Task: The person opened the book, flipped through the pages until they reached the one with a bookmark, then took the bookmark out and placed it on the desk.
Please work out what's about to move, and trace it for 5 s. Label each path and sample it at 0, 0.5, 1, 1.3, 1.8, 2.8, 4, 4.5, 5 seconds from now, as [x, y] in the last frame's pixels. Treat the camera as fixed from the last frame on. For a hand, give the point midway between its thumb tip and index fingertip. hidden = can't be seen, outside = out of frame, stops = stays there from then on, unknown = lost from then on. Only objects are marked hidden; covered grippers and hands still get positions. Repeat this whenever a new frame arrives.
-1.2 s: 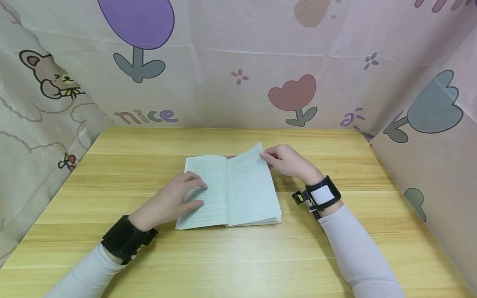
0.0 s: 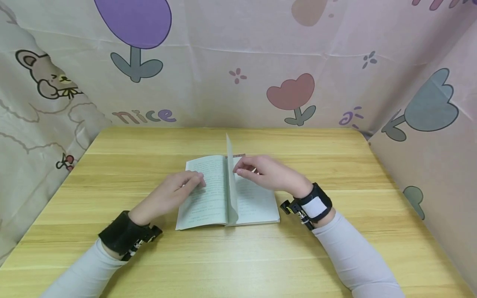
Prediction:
left hand: [196, 183] [195, 181] [192, 183] [194, 185] [192, 183] [185, 188] [199, 194] stops
right hand: [232, 174] [222, 186] [217, 194] [216, 196] [217, 195] [215, 199] [215, 199] [229, 182] [247, 165]

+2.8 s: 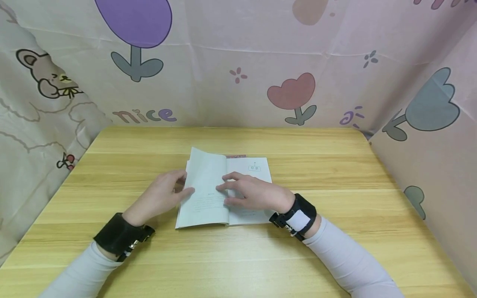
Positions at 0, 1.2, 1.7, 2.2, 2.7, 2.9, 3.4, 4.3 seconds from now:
left hand: [186, 188] [199, 194] stops
right hand: [215, 198] [216, 199] [229, 181] [247, 164] [252, 160] [253, 161] [257, 163] [243, 156]

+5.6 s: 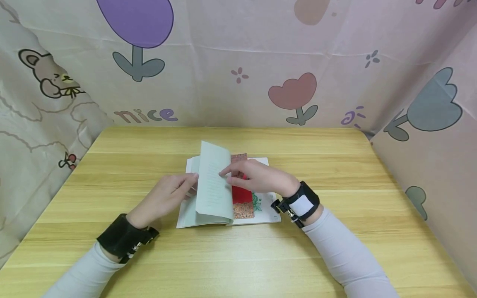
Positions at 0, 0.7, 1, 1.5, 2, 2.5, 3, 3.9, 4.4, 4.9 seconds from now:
red bookmark with patterned ends: [241, 189] [241, 189] [241, 189] [241, 189] [241, 189] [241, 189] [241, 189] [240, 184] [246, 176] [269, 163]
left hand: [192, 184] [187, 191] [185, 191] [182, 192] [195, 189] stops
right hand: [219, 181] [217, 187] [216, 189] [213, 191] [213, 192] [226, 182] [246, 180] [245, 182] [251, 172] [275, 159]

